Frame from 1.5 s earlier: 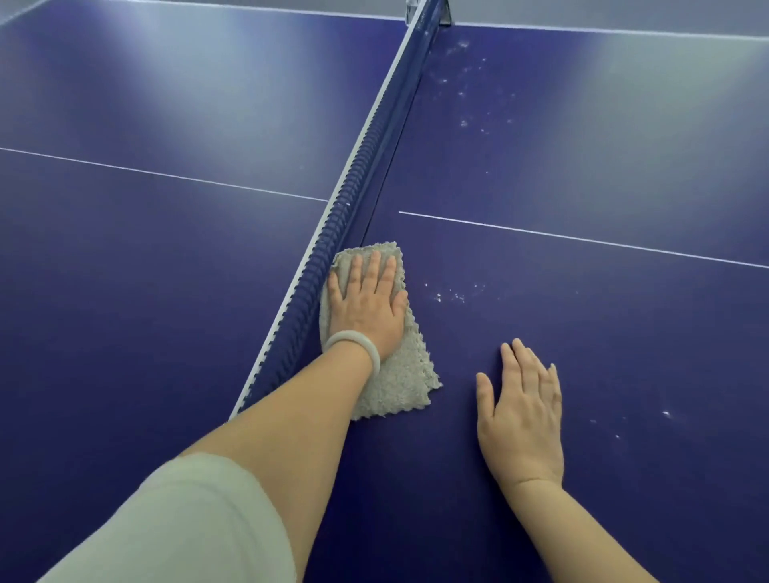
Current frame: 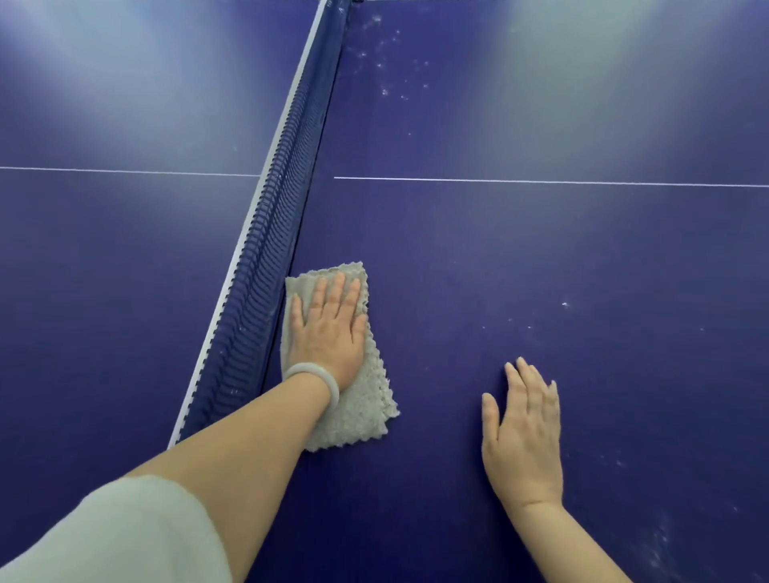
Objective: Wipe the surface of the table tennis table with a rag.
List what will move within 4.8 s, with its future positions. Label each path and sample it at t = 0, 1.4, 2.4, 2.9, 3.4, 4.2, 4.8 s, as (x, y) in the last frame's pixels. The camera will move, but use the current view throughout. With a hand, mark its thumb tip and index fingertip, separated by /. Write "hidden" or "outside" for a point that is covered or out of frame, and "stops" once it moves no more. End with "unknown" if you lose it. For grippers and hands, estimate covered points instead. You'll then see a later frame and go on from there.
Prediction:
gray rag with scalloped edges: (335, 357) (369, 426) (314, 485) outside outside (655, 547) outside
left hand: (356, 311)/(348, 274) (395, 379)/(380, 333) (350, 436)/(345, 383) (507, 540)/(482, 472) (396, 537)/(356, 481) (423, 559)/(360, 483) (431, 562)/(361, 480)
right hand: (494, 393)/(516, 370) (482, 393)/(512, 363) (480, 394)/(513, 362) (519, 448)/(526, 407) (427, 570)/(422, 504) (633, 517)/(649, 460) outside/(653, 522)

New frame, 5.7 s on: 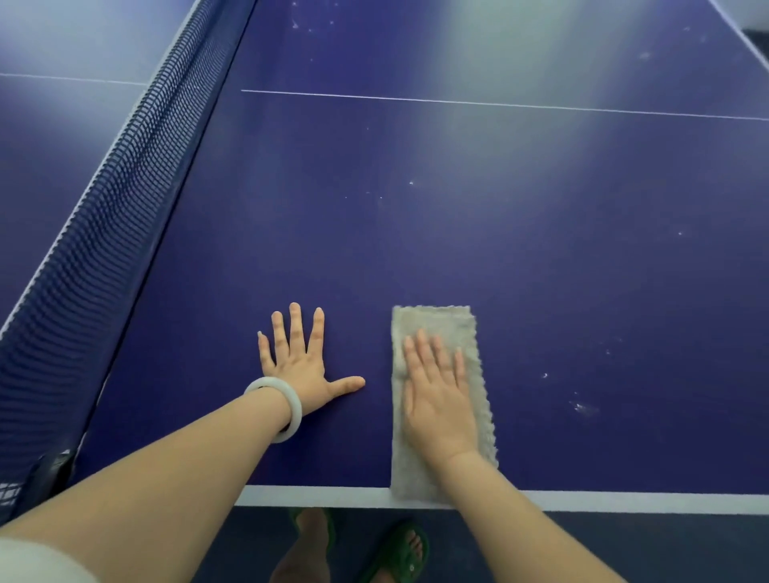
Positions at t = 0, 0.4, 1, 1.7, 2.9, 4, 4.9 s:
gray rag with scalloped edges: (441, 400) (539, 376) (511, 329) (545, 418) (592, 365) (660, 334) (594, 420)
left hand: (365, 378)/(315, 308) (367, 377)/(316, 309) (367, 378)/(318, 309) (370, 372)/(324, 307) (503, 389)/(452, 312) stops
right hand: (418, 378)/(417, 336) (525, 346)/(538, 313) (490, 307)/(494, 276) (516, 398)/(515, 357) (564, 343)/(566, 306) (645, 308)/(668, 285) (561, 406)/(551, 364)

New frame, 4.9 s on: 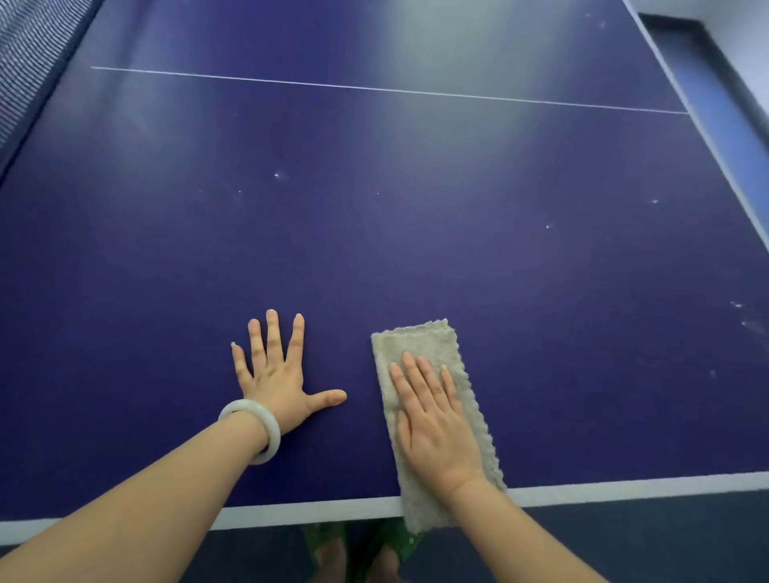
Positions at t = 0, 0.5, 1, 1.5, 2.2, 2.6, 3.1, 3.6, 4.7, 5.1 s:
gray rag with scalloped edges: (434, 422) (532, 423) (644, 427) (599, 373) (544, 273) (569, 321) (632, 364) (647, 423) (729, 422) (679, 370)
left hand: (349, 390)/(293, 314) (435, 374)/(398, 309) (482, 371)/(423, 312) (482, 373)/(426, 314) (479, 377)/(427, 314) (478, 375)/(425, 314) (483, 373)/(426, 313) (483, 370)/(431, 310) (612, 346)/(566, 277) (611, 347)/(567, 277)
right hand: (404, 409)/(400, 366) (509, 405)/(515, 364) (617, 419)/(598, 376) (572, 365)/(556, 328) (521, 258)/(514, 229) (557, 299)/(571, 271) (619, 333)/(640, 308) (618, 404)/(619, 363) (693, 409)/(678, 368) (655, 350)/(647, 315)

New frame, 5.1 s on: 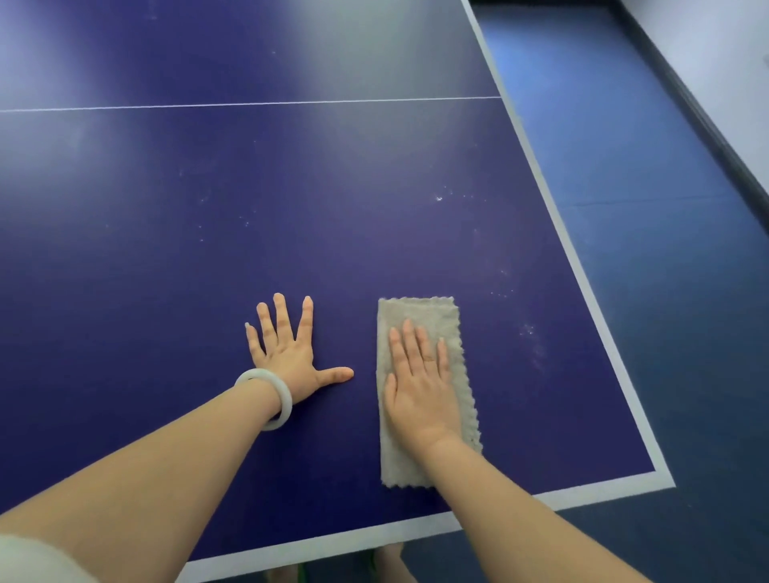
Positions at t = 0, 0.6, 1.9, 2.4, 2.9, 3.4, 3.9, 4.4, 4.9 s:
gray rag with scalloped edges: (427, 389) (549, 458) (601, 408) (577, 364) (516, 297) (450, 299) (498, 317) (464, 224) (492, 206)
left hand: (355, 371)/(303, 297) (404, 342)/(356, 273) (407, 341)/(357, 270) (405, 342)/(356, 270) (402, 344)/(354, 272) (391, 335)/(355, 274) (375, 298)/(313, 242) stops
right hand: (398, 370)/(403, 329) (521, 445)/(526, 399) (589, 366)/(608, 339) (557, 335)/(574, 308) (495, 269)/(518, 245) (427, 277)/(453, 250) (478, 291)/(503, 263) (442, 201)/(454, 176) (468, 186)/(480, 163)

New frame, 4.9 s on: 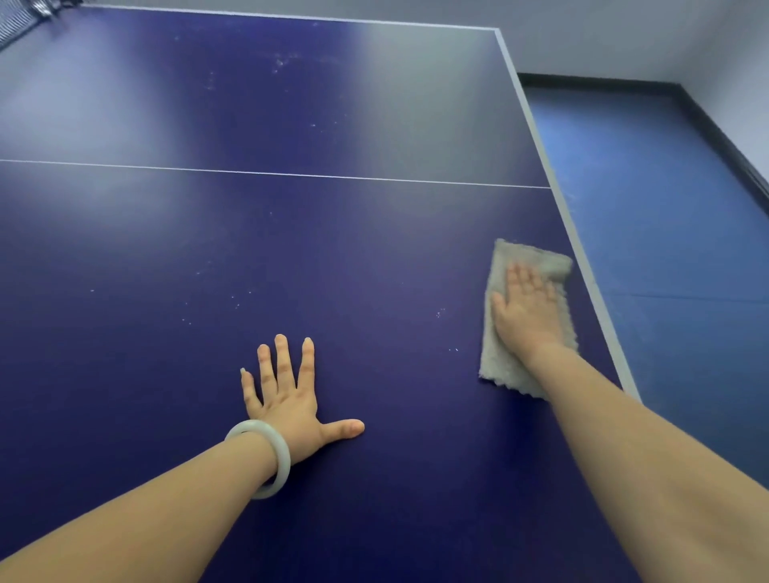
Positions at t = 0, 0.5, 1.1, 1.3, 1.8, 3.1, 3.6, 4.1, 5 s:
gray rag with scalloped edges: (530, 317) (490, 347) (449, 429) (441, 434) (415, 446) (280, 477) (270, 492) (261, 377) (216, 282)
left hand: (369, 422)/(304, 337) (367, 424)/(305, 339) (366, 424)/(306, 341) (337, 435)/(299, 345) (182, 466)/(103, 383) (179, 469)/(98, 389) (179, 461)/(96, 388) (7, 408)/outside (28, 392)/(20, 359)
right hand: (502, 290)/(519, 264) (466, 316)/(480, 287) (429, 391)/(457, 354) (418, 396)/(445, 356) (397, 401)/(431, 366) (250, 439)/(300, 394) (261, 441)/(309, 407) (242, 339)/(279, 306) (190, 258)/(224, 231)

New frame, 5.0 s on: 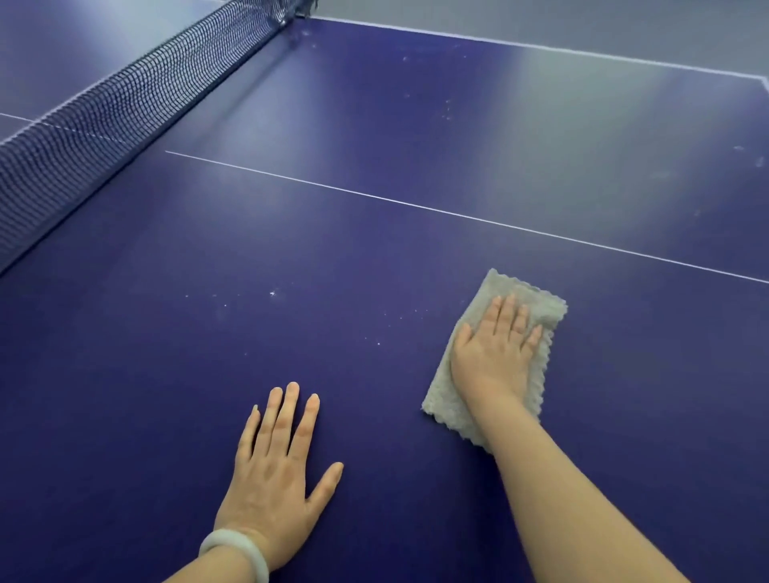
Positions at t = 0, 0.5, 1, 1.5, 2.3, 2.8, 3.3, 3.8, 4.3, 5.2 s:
gray rag with scalloped edges: (496, 357) (545, 353) (540, 355) (525, 370) (526, 452) (406, 413) (407, 402) (382, 320) (350, 256) (310, 326)
left hand: (334, 456)/(308, 404) (335, 457)/(308, 408) (335, 458)/(309, 406) (335, 456)/(309, 404) (334, 454)/(308, 406) (324, 453)/(315, 403) (133, 383)/(102, 348) (135, 387)/(114, 362) (132, 383)/(117, 367) (137, 389)/(116, 361)
right hand: (475, 325)/(508, 299) (521, 322)/(543, 295) (509, 325)/(518, 292) (496, 341)/(509, 306) (509, 406)/(547, 380) (379, 378)/(405, 338) (388, 365)/(417, 332) (359, 290)/(387, 266) (318, 236)/(332, 212) (269, 307)/(288, 274)

